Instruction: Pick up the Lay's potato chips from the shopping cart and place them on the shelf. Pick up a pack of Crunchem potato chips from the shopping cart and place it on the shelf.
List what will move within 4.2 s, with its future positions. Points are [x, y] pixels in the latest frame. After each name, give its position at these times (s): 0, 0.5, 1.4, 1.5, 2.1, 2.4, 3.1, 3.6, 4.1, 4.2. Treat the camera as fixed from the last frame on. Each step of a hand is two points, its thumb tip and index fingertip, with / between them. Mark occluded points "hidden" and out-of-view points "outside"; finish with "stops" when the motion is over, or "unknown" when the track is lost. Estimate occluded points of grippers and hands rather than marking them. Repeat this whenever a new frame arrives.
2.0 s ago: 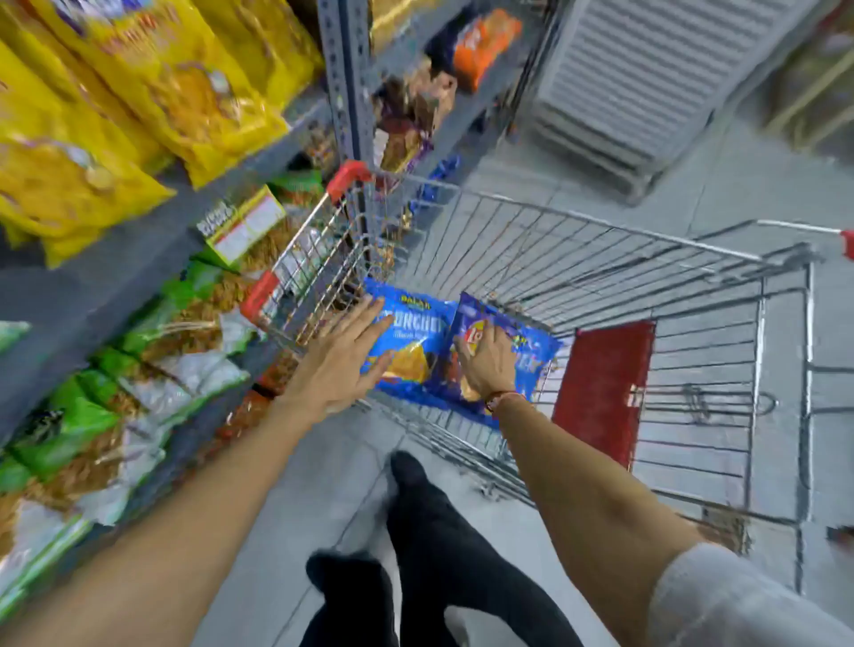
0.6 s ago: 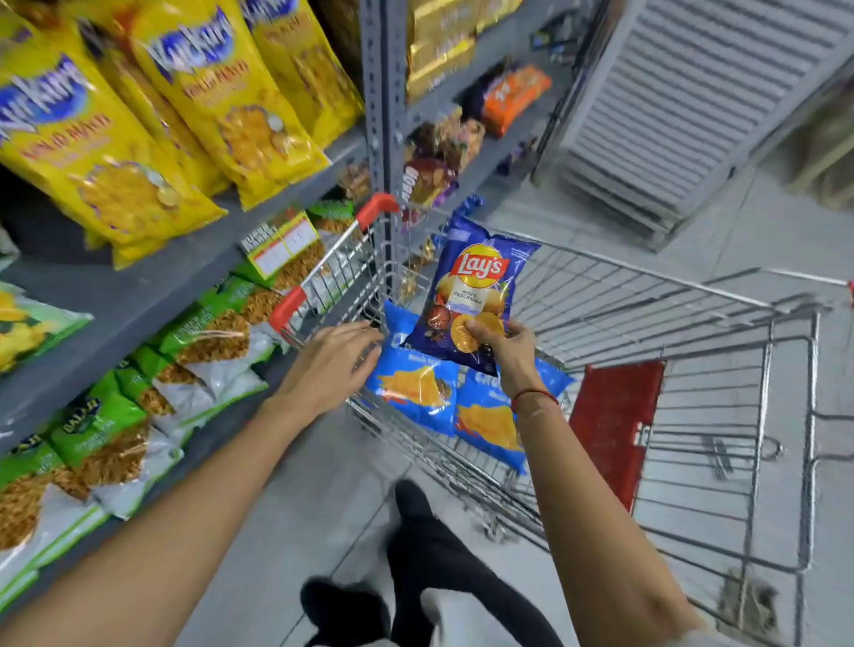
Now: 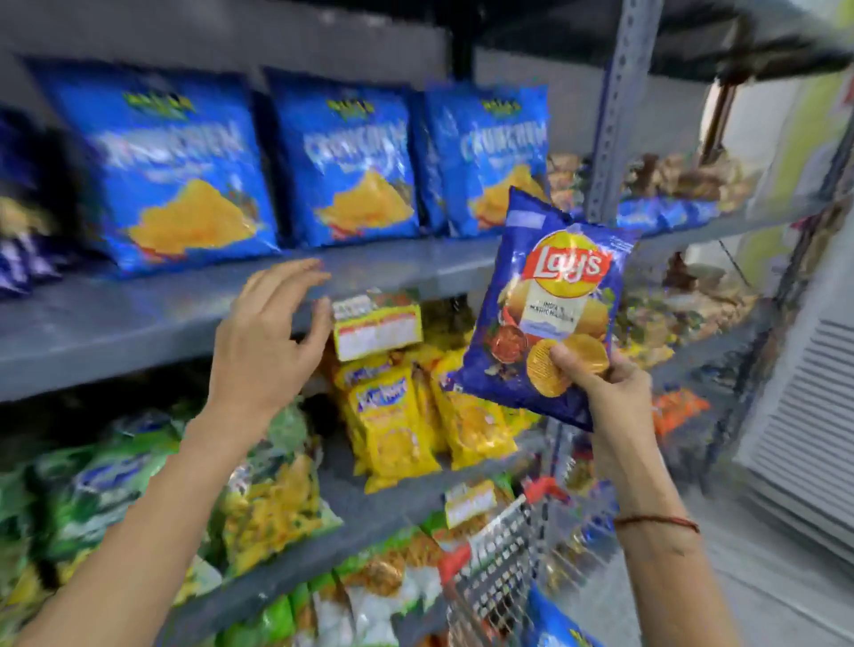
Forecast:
dark blue Lay's chips bag: [550, 310] [213, 150] outside outside outside hidden hidden hidden hidden hidden
blue Balaji Crunchem chips bag: [555, 627] [555, 627] [555, 627] [555, 627] [555, 627] [555, 627] outside outside [624, 646] [631, 627]
left hand: [321, 300]/[321, 278] outside outside outside [271, 356]/[274, 344] [506, 461]/[506, 449] outside/[557, 631] outside outside/[584, 628] outside/[582, 610]
right hand: [553, 352]/[558, 347] [261, 211]/[274, 204] outside outside [329, 300]/[348, 281] [561, 464]/[573, 455] outside outside outside [639, 630]/outside

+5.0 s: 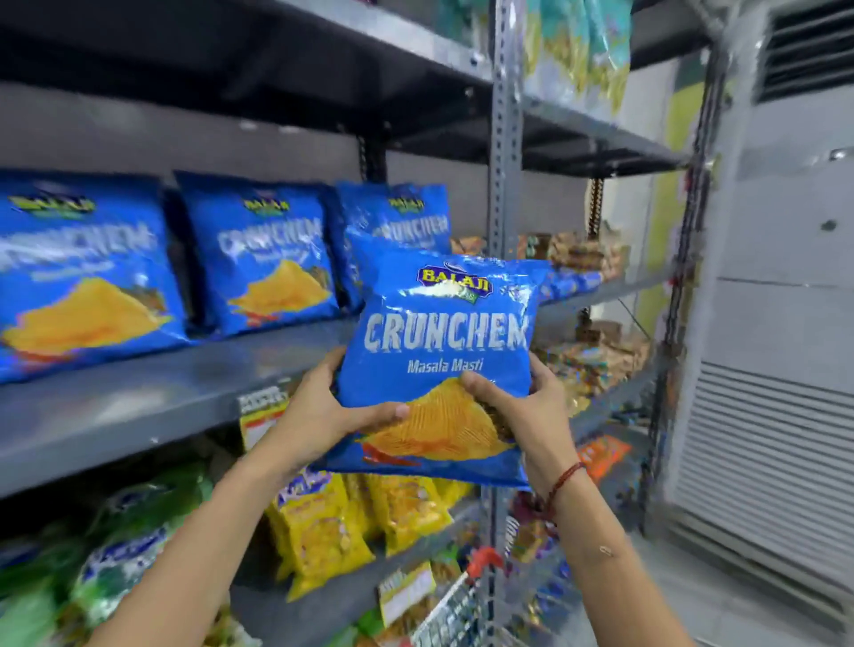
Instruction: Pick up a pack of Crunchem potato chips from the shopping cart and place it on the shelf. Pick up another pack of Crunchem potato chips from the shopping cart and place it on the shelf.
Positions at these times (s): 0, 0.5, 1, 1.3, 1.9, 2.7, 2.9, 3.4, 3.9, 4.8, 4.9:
blue Balaji Crunchem chips bag: [440, 364] [312, 257] [298, 290] stops
blue Balaji Crunchem chips bag: hidden hidden hidden hidden outside outside outside outside [550, 534] [109, 267] [86, 279]
left hand: [413, 414]/[378, 356] [298, 294]/[256, 252] [284, 314]/[231, 295] [321, 331]/[271, 284] outside outside outside outside [518, 559]/[502, 526] [64, 304]/[56, 281] [37, 307]/[28, 292]
right hand: [461, 382]/[482, 357] [330, 250]/[375, 233] [322, 279]/[355, 270] [396, 319]/[413, 306] outside outside outside outside [564, 560]/[584, 540] [126, 266]/[193, 254] [115, 282]/[161, 266]

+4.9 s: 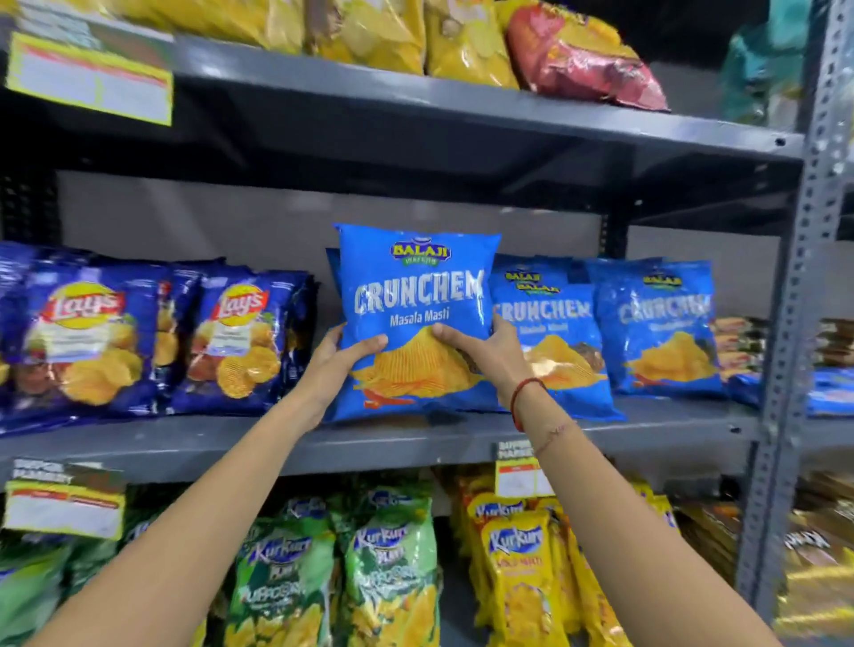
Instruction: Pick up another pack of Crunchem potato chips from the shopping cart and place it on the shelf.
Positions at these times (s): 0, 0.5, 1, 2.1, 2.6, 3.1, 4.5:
blue Balaji Crunchem chips bag: [555, 344] [555, 344] [555, 344] [551, 339] [562, 328] [544, 333] [536, 331]
blue Balaji Crunchem chips bag: [416, 323] [399, 347] [398, 335] stops
left hand: [390, 339]/[375, 326] [376, 337]/[358, 343] [374, 319]/[363, 314] [533, 338]/[493, 302] [534, 328]/[510, 320] [532, 343]/[491, 327] [197, 412]/[179, 371]
right hand: [432, 326]/[452, 316] [413, 332]/[441, 331] [421, 316]/[439, 309] [575, 324]/[631, 312] [581, 342]/[591, 325] [567, 348]/[566, 333] [251, 385]/[283, 330]

